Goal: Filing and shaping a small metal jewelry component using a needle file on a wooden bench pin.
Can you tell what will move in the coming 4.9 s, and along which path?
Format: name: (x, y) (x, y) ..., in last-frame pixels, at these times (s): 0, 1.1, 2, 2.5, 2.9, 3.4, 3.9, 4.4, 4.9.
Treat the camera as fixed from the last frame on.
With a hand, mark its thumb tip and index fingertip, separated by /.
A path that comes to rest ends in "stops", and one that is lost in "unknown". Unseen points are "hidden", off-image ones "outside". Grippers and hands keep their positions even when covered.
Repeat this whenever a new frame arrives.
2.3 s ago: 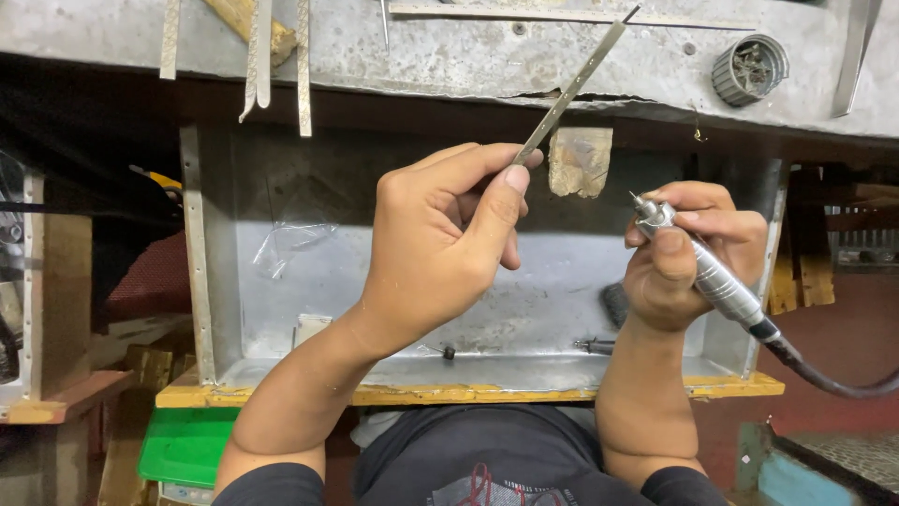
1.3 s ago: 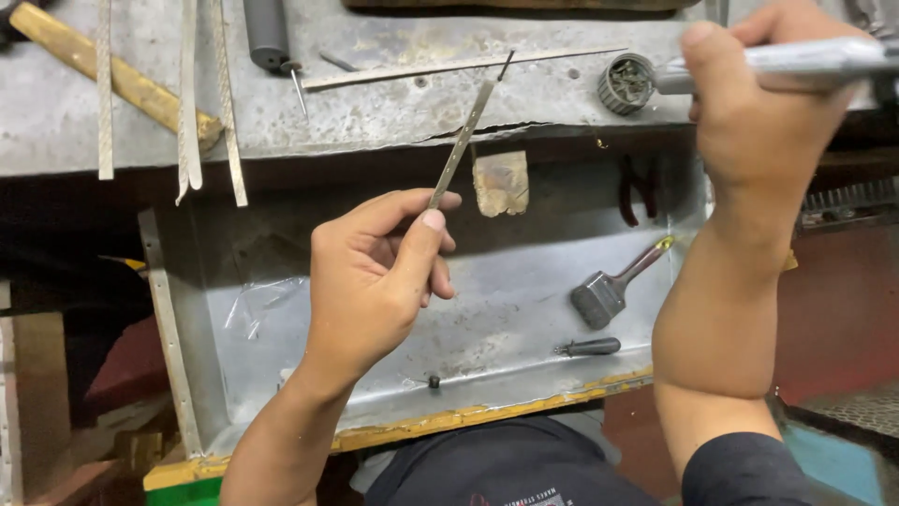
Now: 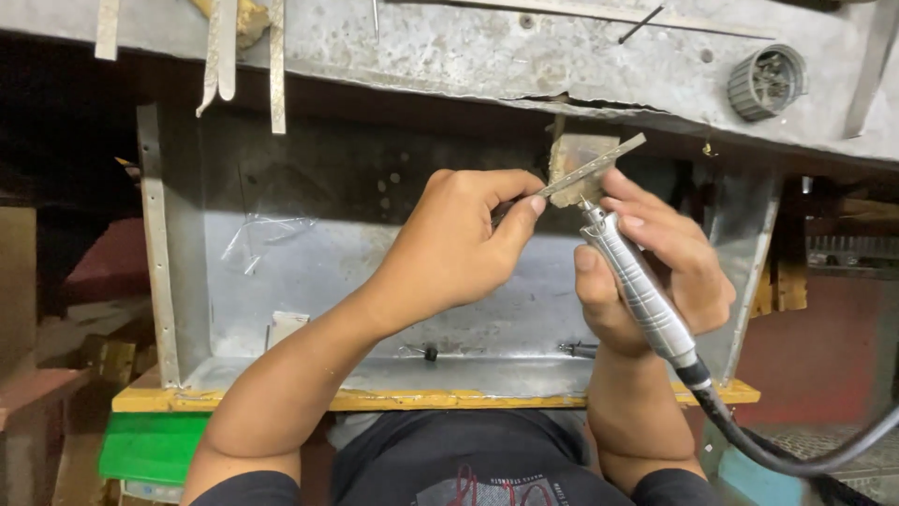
silver rotary handpiece with black cable: (641, 291) (614, 270) stops
left hand: (535, 202)/(535, 234) (523, 215)/(538, 200) (517, 223)/(541, 185) (519, 222)/(542, 187) (514, 218)/(540, 198) (512, 221)/(540, 200) (517, 219)/(543, 185) (529, 206)/(552, 189) (534, 204)/(526, 226)
right hand: (584, 254)/(626, 225) (558, 237)/(614, 220) (555, 229)/(612, 218) (556, 223)/(609, 219) (562, 229)/(617, 222) stops

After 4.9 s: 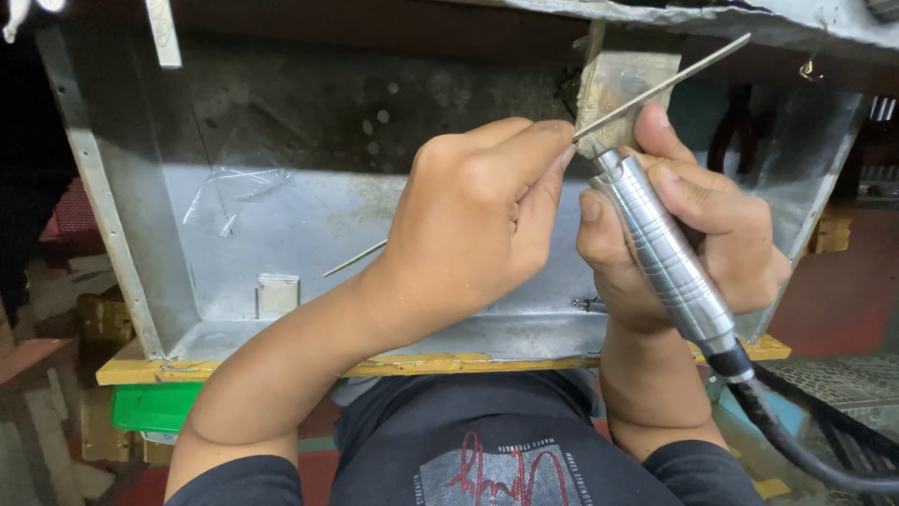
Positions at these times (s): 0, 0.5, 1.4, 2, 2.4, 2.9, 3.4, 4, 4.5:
left hand: (555, 158)/(543, 188) (556, 158)/(568, 155) (536, 167)/(569, 156) (539, 167)/(570, 149) (529, 175)/(569, 135) (558, 156)/(555, 175) (555, 156)/(525, 194) (550, 158)/(541, 182) (534, 176)/(565, 151)

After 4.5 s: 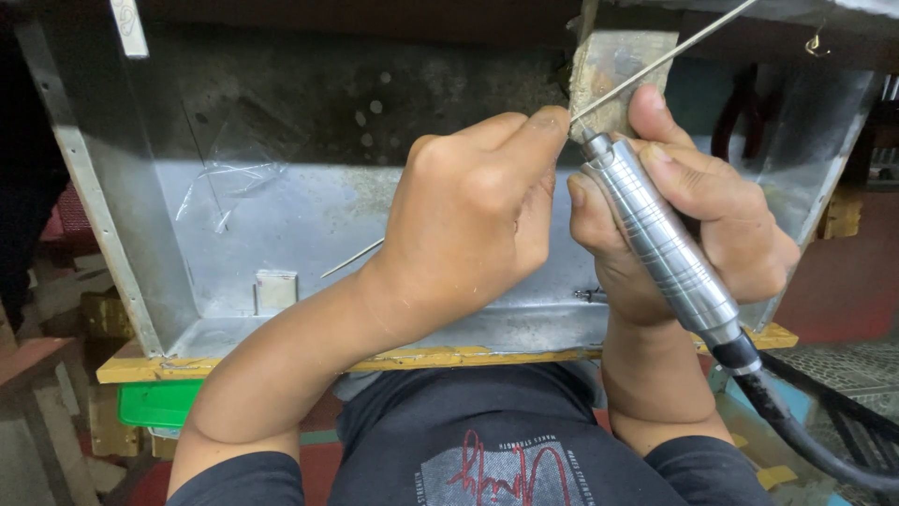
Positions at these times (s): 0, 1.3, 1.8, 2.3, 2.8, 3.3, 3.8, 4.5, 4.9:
left hand: (526, 166)/(558, 138) (520, 172)/(563, 129) (548, 142)/(526, 181) (554, 146)/(542, 175) (554, 149)/(537, 181) (530, 163)/(548, 166) (519, 177)/(558, 136) (523, 161)/(553, 154) (517, 178)/(555, 139)
right hand: (575, 167)/(653, 171) (572, 178)/(652, 167) (585, 197)/(661, 168) (584, 198)/(666, 169) (577, 193)/(661, 173) (574, 188)/(659, 173) (587, 153)/(657, 175) (581, 191)/(655, 172) (575, 182)/(660, 173)

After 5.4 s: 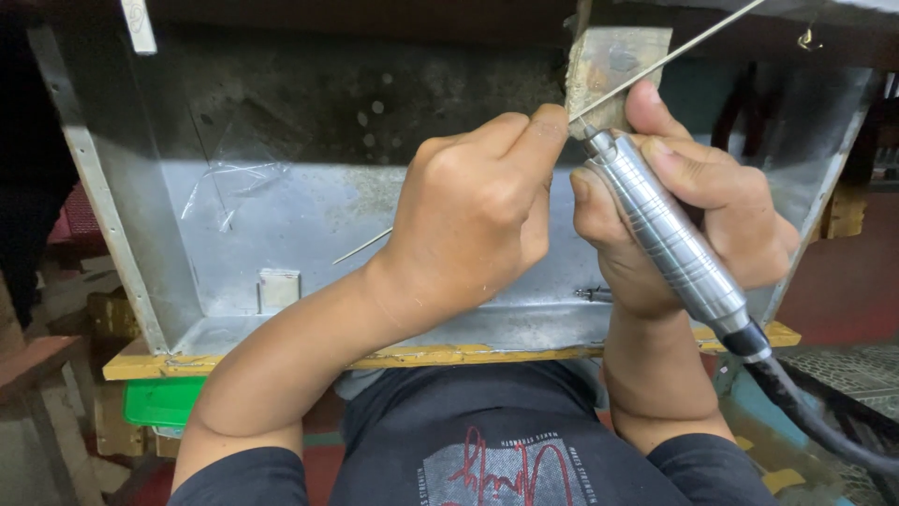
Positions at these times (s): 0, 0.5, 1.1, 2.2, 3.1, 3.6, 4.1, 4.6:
left hand: (514, 174)/(553, 134) (545, 138)/(503, 186) (551, 136)/(510, 186) (525, 162)/(555, 143) (534, 146)/(545, 162) (531, 152)/(548, 158) (520, 163)/(552, 139) (550, 142)/(538, 176)
right hand: (582, 146)/(656, 165) (582, 189)/(660, 165) (577, 192)/(657, 165) (571, 177)/(651, 166) (580, 180)/(656, 162) (574, 179)/(653, 165) (575, 172)/(653, 162) (591, 183)/(663, 160)

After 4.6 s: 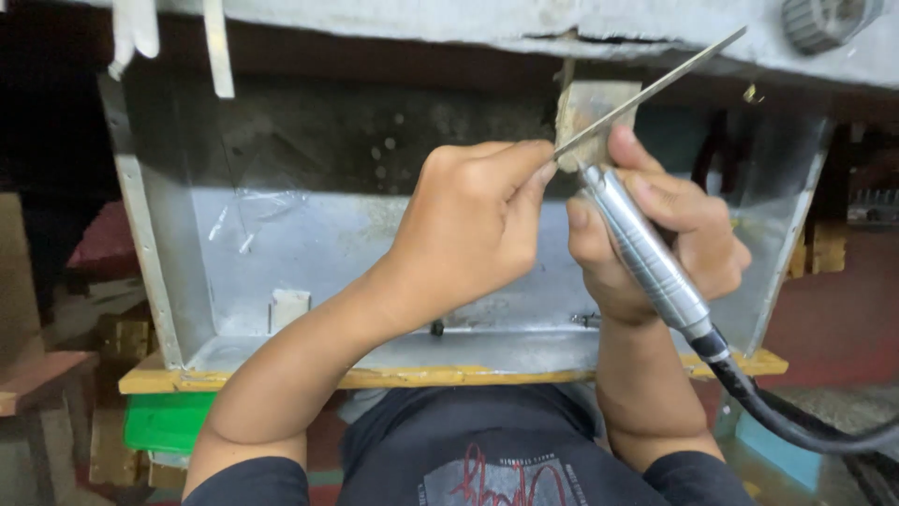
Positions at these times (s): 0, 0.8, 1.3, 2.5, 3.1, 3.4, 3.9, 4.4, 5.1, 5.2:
thin patterned silver strip: (562, 149) (545, 153) (523, 157) (464, 141) (537, 150) (538, 159) (362, 233) (369, 235) (370, 245) (371, 246)
silver rotary handpiece with black cable: (648, 253) (702, 289) (697, 282) (689, 290) (679, 277) (649, 262) (639, 254) (635, 251) (643, 253) (644, 253)
left hand: (541, 171)/(532, 200) (496, 181)/(543, 153) (509, 172)/(543, 141) (483, 105)/(493, 155) (529, 164)/(549, 142) (510, 180)/(548, 151) (506, 185)/(543, 163) (506, 191)/(546, 150) (496, 204)/(543, 146) (496, 205)/(544, 147)
right hand: (576, 206)/(636, 187) (658, 253)/(710, 226) (656, 239)/(705, 219) (649, 254)/(701, 229) (625, 240)/(683, 215) (583, 221)/(641, 196) (575, 203)/(630, 190) (568, 209)/(627, 188) (562, 190)/(631, 185) (561, 193)/(633, 186)

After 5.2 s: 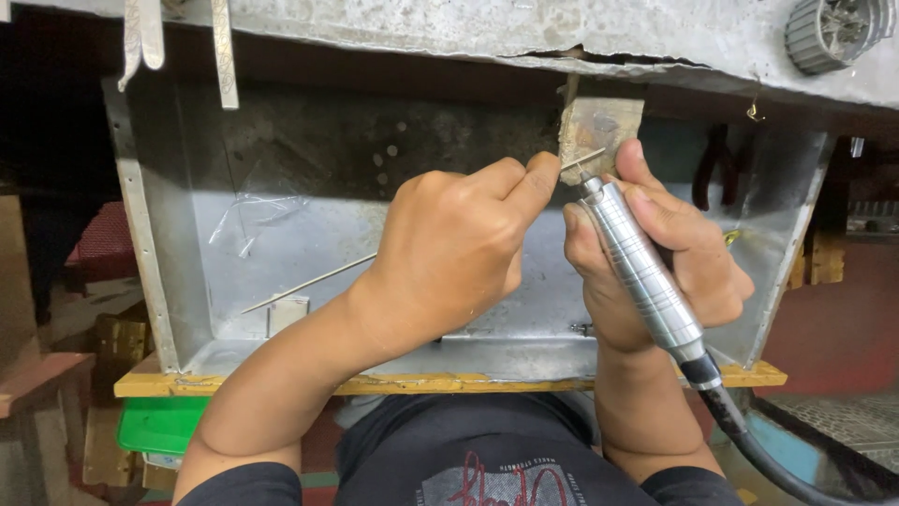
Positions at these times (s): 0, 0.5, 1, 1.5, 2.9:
left hand: (497, 218)/(546, 162) (525, 198)/(548, 171) (525, 206)/(550, 172) (516, 220)/(549, 163) (512, 220)/(551, 162)
right hand: (563, 209)/(635, 204) (574, 217)/(633, 210) (570, 226)/(628, 209) (573, 201)/(631, 205) (575, 202)/(633, 207)

